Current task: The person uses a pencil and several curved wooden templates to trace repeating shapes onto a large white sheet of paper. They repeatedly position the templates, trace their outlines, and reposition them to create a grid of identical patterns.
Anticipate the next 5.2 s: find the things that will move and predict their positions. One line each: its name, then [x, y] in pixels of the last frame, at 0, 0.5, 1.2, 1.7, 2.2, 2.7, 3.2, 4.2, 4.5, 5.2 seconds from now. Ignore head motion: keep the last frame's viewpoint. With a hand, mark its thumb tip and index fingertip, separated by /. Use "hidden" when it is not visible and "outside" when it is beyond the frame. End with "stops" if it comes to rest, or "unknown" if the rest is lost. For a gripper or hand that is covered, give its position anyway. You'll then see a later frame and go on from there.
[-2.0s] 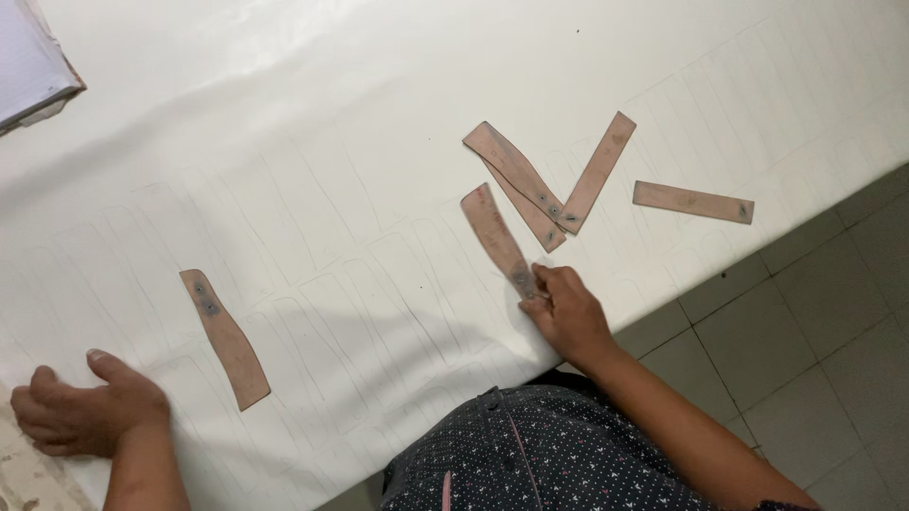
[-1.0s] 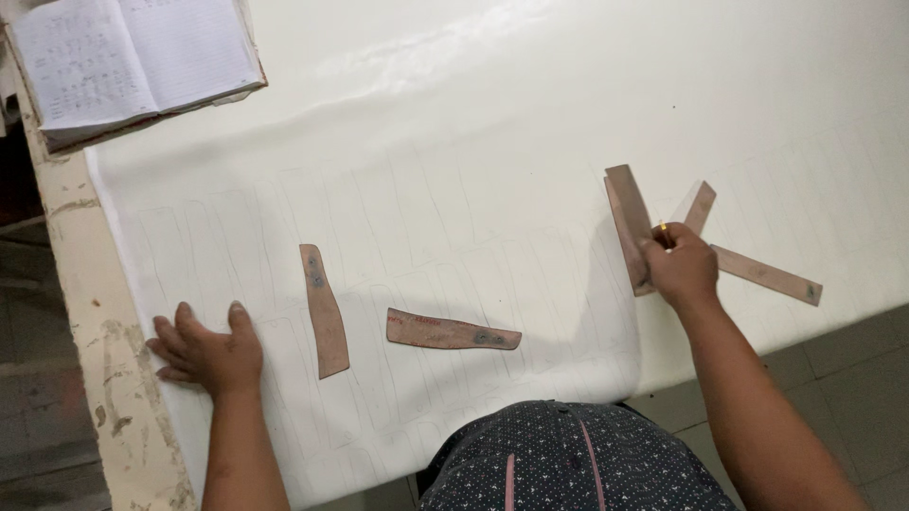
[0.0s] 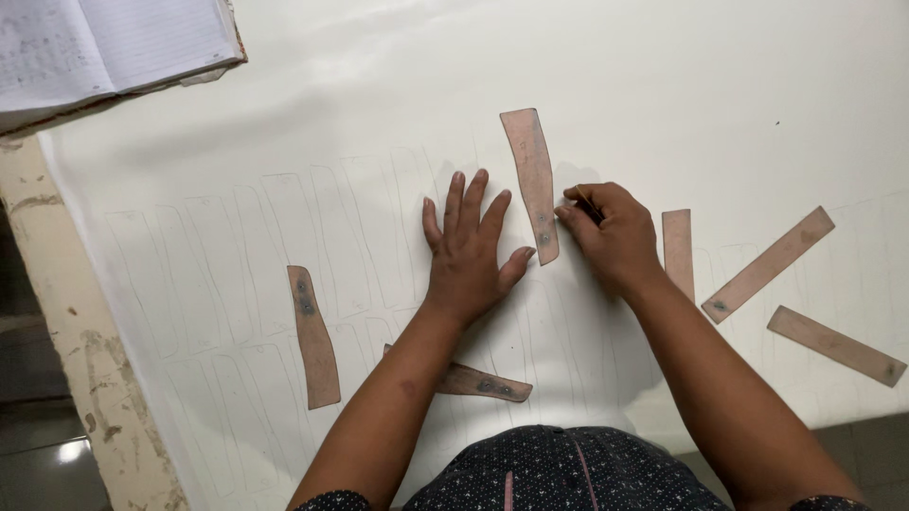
curved wooden template: [533, 179] [536, 180] [539, 182] [538, 181] [539, 180] [537, 178] [537, 176] [530, 163] [535, 159] [540, 169]
left hand: [528, 255]/[504, 195] [542, 254]/[523, 184] [544, 252]/[526, 187] [545, 248]/[526, 184] [543, 248]/[530, 201] [542, 246]/[528, 198] [545, 243]/[525, 191] [541, 268]/[542, 250] [545, 270]/[550, 252] [541, 255]/[540, 224]
right hand: [560, 208]/[565, 194] [558, 228]/[555, 192] [560, 230]/[559, 194] [559, 229]/[559, 194] [559, 227]/[558, 192] [556, 225]/[556, 190] [557, 225]/[555, 189] [528, 186]/[532, 186] [523, 194]/[531, 198] [511, 115]/[514, 119]

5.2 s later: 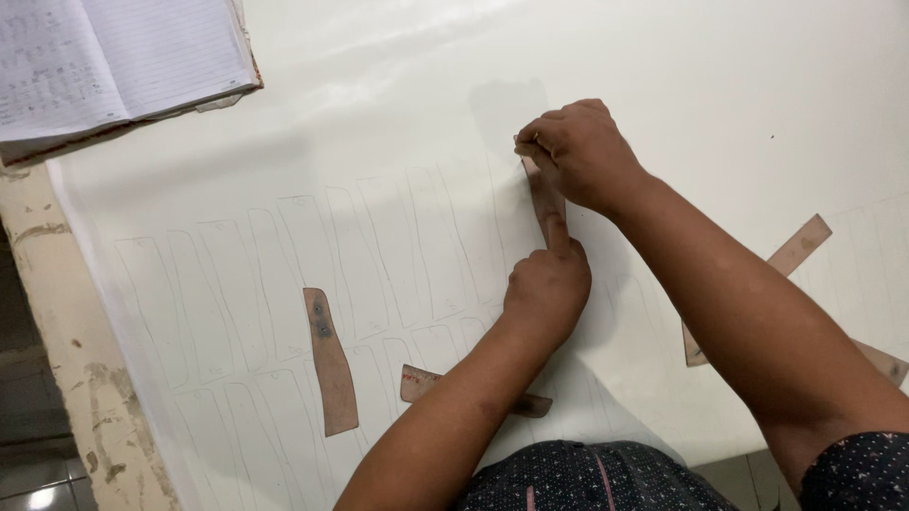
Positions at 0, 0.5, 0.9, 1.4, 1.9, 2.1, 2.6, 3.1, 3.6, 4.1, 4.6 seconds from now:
curved wooden template: [547, 196] [543, 194] [543, 194] [544, 202] [547, 206] [545, 206] [548, 204] [550, 205] [550, 205] [545, 209] [547, 246]
thin yellow pencil: hidden hidden [575, 140] [582, 274] [570, 290] [566, 288] [551, 229] [561, 251] [564, 264] hidden hidden
left hand: [553, 282]/[551, 251] [556, 264]/[553, 256] [550, 251]/[553, 234] [552, 267]/[552, 238] [551, 258]/[551, 223] [543, 239]/[549, 227] [537, 225]/[546, 222] [545, 232]/[546, 225] [545, 230]/[545, 224] [557, 262]/[559, 224] [552, 406]/[541, 360]
right hand: [523, 147]/[525, 150] [529, 120]/[531, 124] [562, 143]/[563, 143] [584, 280]/[583, 276] [570, 297]/[567, 290] [571, 295]/[567, 288] [558, 230]/[556, 228] [563, 253]/[563, 247] [564, 271]/[565, 264] [655, 306]/[657, 277] [697, 309]/[700, 286]

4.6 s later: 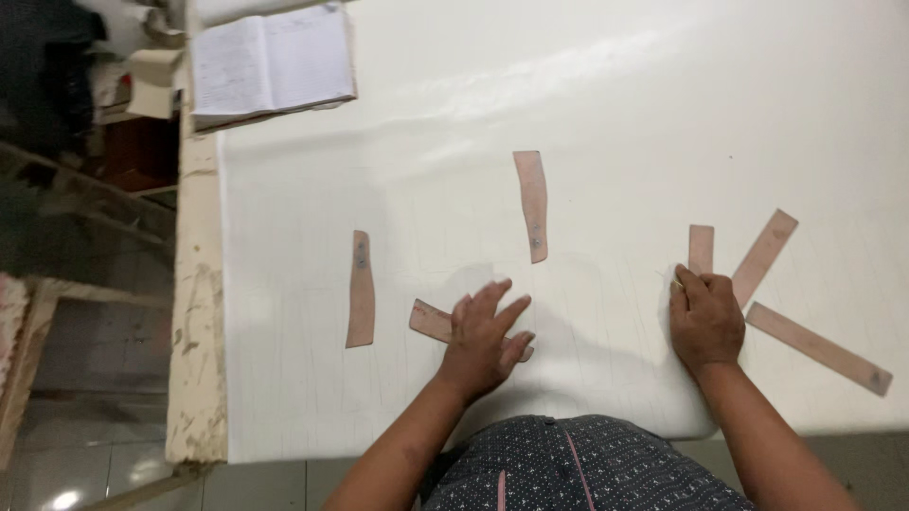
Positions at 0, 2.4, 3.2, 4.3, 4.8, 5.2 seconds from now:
curved wooden template: [534, 202] hidden hidden [567, 166] [670, 263] [697, 190]
thin yellow pencil: hidden hidden hidden hidden [716, 262] [678, 231]

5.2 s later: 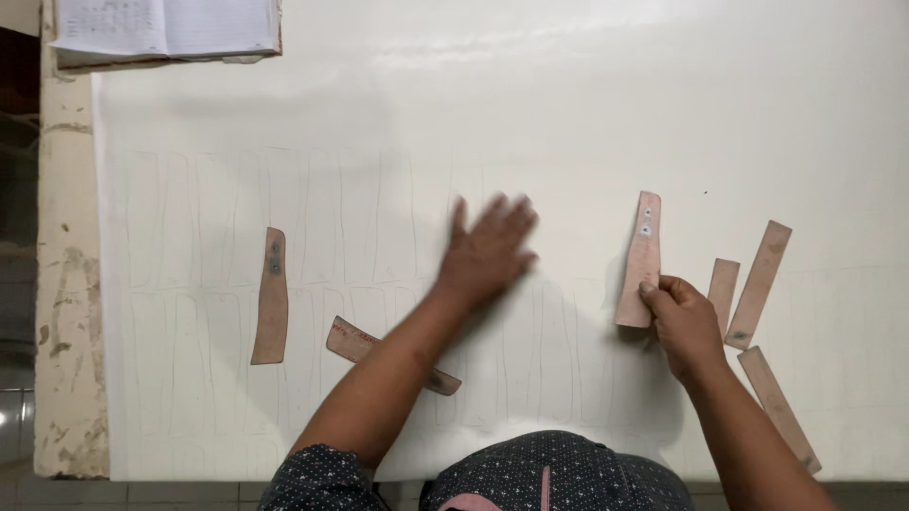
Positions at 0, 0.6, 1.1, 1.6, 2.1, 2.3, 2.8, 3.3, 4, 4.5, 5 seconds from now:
curved wooden template: [642, 263] [532, 211] [533, 211] [532, 211] [533, 212] [532, 212] [533, 214] [534, 214] [531, 212] stops
thin yellow pencil: [617, 300] [570, 244] [570, 245] [569, 245] [571, 247] [571, 247] [569, 249] [570, 250] [538, 220] [532, 194] [534, 141]
left hand: [527, 253]/[522, 210] [518, 266]/[518, 221] [519, 267]/[519, 226] [522, 268]/[519, 229] [522, 268]/[520, 228] [522, 269]/[519, 230] [522, 270]/[519, 231] [523, 270]/[521, 228] [551, 305]/[552, 271] [562, 278]/[550, 254] [547, 258]/[541, 255]
right hand: [642, 283]/[640, 284] [548, 242]/[554, 233] [547, 251]/[552, 226] [548, 251]/[551, 227] [547, 252]/[551, 228] [547, 252]/[551, 228] [546, 253]/[550, 229] [550, 253]/[551, 229] [527, 228]/[531, 230] [525, 198]/[528, 198] [540, 139]/[539, 141]

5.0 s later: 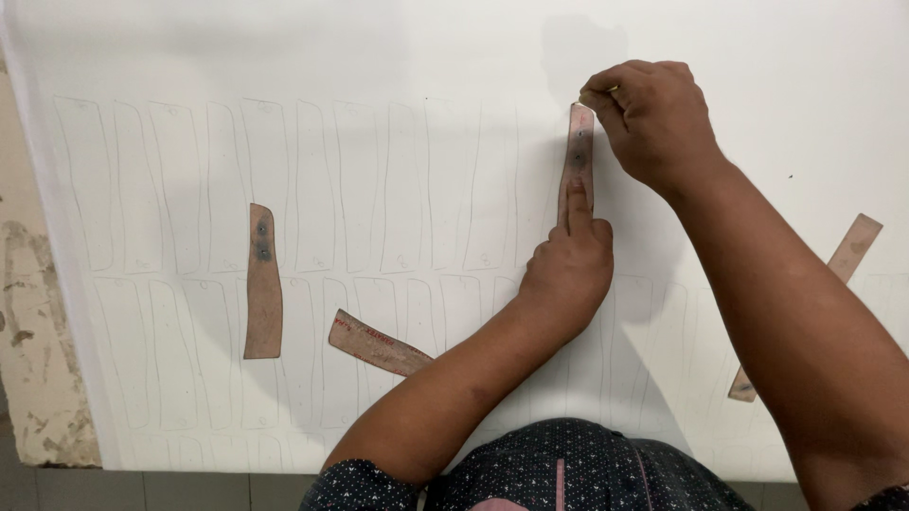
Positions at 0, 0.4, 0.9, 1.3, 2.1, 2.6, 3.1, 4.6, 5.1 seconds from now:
curved wooden template: [577, 182] [578, 185] [576, 190] [577, 192] [576, 189] [576, 189] [576, 189] [621, 174] [618, 177]
thin yellow pencil: [585, 98] [610, 196] [593, 273] [566, 277] [615, 136] [607, 133] [600, 148] [648, 195] [645, 207]
left hand: [586, 245]/[580, 241] [566, 246]/[573, 203] [571, 259]/[573, 181] [569, 230]/[573, 195] [575, 216]/[571, 188] [575, 215]/[575, 183] [575, 215]/[571, 189] [602, 237]/[600, 174] [603, 238]/[601, 176]
right hand: [595, 95]/[592, 97] [611, 201]/[612, 200] [605, 281]/[601, 276] [570, 286]/[566, 279] [611, 137]/[608, 132] [598, 129]/[602, 129] [595, 147]/[600, 146] [627, 212]/[637, 199] [623, 231]/[632, 195]

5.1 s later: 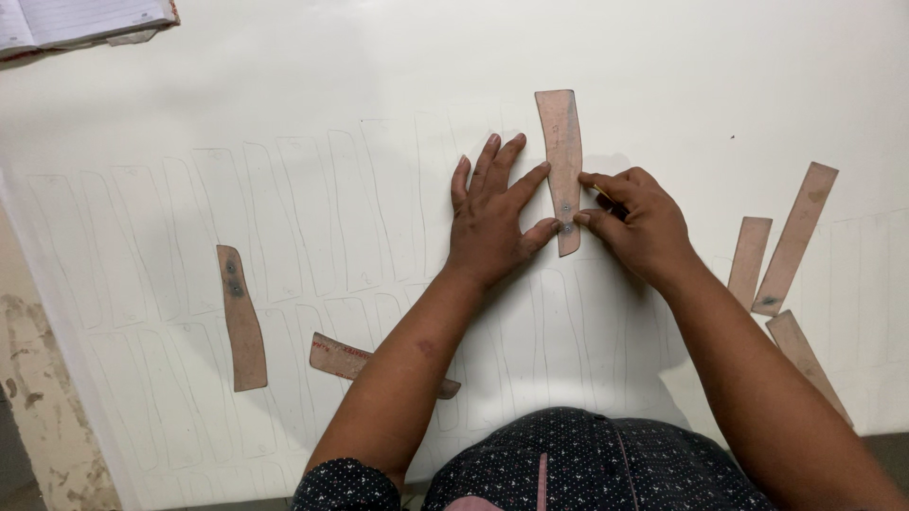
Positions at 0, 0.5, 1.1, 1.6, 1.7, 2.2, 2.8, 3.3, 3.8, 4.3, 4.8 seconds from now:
thin yellow pencil: [596, 192] [597, 193] [598, 193] [598, 195] [598, 195] [605, 172] [558, 171] [557, 76] [598, 82] [594, 241] [570, 259]
left hand: [558, 227]/[547, 168] [557, 226]/[543, 170] [561, 226]/[546, 171] [559, 225]/[545, 172] [558, 226]/[545, 171] [571, 241]/[563, 208] [571, 247]/[570, 216] [571, 235]/[569, 224] [560, 222]/[568, 214] [563, 228]/[571, 200] [561, 228]/[564, 200]
right hand: [578, 218]/[583, 181] [577, 219]/[581, 181] [577, 220]/[581, 181] [578, 220]/[580, 182] [577, 220]/[580, 183] [596, 174]/[589, 160] [545, 176]/[553, 178] [547, 82]/[549, 82] [588, 85]/[593, 85] [598, 245]/[598, 240] [577, 271]/[574, 260]

